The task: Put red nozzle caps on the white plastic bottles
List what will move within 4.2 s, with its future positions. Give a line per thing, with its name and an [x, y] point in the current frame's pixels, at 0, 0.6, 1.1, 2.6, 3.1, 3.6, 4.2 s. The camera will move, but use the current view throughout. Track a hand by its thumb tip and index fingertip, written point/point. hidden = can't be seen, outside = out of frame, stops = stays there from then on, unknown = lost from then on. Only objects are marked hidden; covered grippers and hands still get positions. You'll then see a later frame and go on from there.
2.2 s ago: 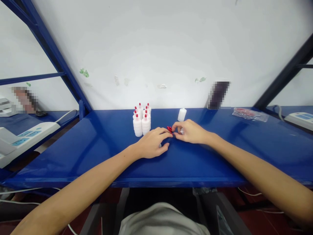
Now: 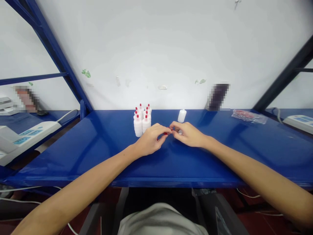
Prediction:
left hand: [167, 135]/[172, 134] [171, 137]/[171, 137] [166, 132]/[170, 125] [167, 136]/[170, 132] [167, 137]/[172, 133] [159, 133]/[165, 132] [160, 134]/[162, 136]
right hand: [174, 133]/[171, 133] [172, 138]/[170, 137] [167, 130]/[164, 136] [168, 133]/[164, 135] [166, 134]/[163, 135] [167, 128]/[168, 130] [163, 130]/[168, 134]

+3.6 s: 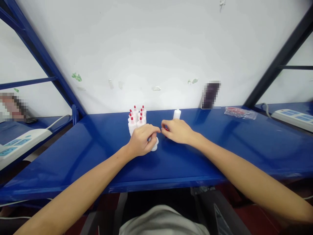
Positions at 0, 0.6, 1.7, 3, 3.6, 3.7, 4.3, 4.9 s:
white nozzle top: hidden hidden [167, 138] hidden hidden hidden [165, 138] [181, 105]
red nozzle cap: hidden hidden [159, 127] hidden hidden hidden [160, 132] [153, 132]
left hand: [154, 134]/[160, 134] [155, 135]/[158, 137] [158, 128]/[159, 126] [162, 139]/[164, 137] [166, 140]/[168, 137] [165, 138]/[167, 137] [160, 135]/[163, 133] [155, 132]/[153, 133]
right hand: [162, 129]/[164, 131] [158, 132]/[164, 135] [161, 122]/[158, 127] [163, 138]/[152, 128] [165, 140]/[155, 126] [165, 140]/[155, 124] [160, 135]/[155, 122] [182, 97]/[181, 93]

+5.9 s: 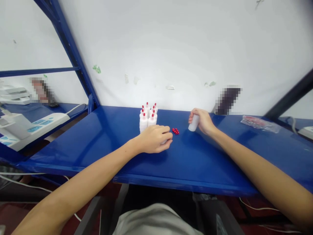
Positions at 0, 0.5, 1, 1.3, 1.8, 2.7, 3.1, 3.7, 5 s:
small white plastic bottle: [153, 141] [145, 138] [143, 136] [144, 133] [144, 132] [142, 124] stops
red nozzle cap: hidden hidden [142, 129] [143, 126] [143, 125] [142, 118] stops
left hand: [171, 141]/[167, 141] [149, 141]/[153, 135] [141, 142]/[125, 139] [143, 140]/[128, 136] [148, 139]/[134, 135] [151, 129]/[140, 126] [136, 138]/[128, 139] [153, 144]/[149, 145] [172, 135]/[175, 132]
right hand: [193, 113]/[192, 116] [186, 115]/[188, 119] [185, 117]/[183, 123] [185, 117]/[182, 124] [184, 119]/[182, 125] [182, 119]/[180, 125] [183, 119]/[181, 124] [182, 120]/[186, 125] [182, 120]/[182, 125]

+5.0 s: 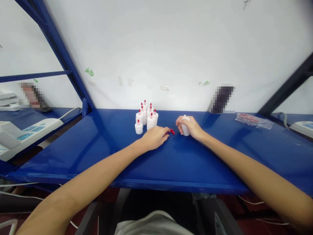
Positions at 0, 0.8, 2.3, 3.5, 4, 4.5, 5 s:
white plastic bottle: [185, 128] [180, 128] [178, 131] hidden hidden hidden hidden
white nozzle top: [185, 118] [178, 126] [176, 130] hidden hidden hidden hidden
left hand: [168, 136]/[171, 133] [166, 135]/[167, 137] [172, 133]/[176, 127] [173, 136]/[185, 134] [131, 107]/[134, 107] [140, 115]/[142, 113] [143, 108]/[143, 110]
right hand: [178, 120]/[178, 125] [173, 127]/[176, 131] [173, 136]/[170, 134] [172, 136]/[177, 140] [170, 130]/[178, 137] [171, 131]/[179, 137] [172, 128]/[179, 136]

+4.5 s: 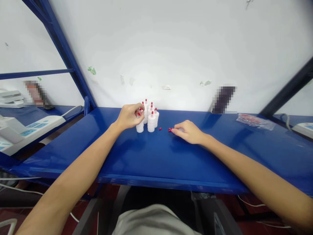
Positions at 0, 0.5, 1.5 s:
left hand: [141, 114]/[143, 112] [144, 106]/[144, 109] [157, 131]/[158, 132]
right hand: [171, 130]/[179, 136] [172, 127]/[179, 135] [178, 116]/[181, 128]

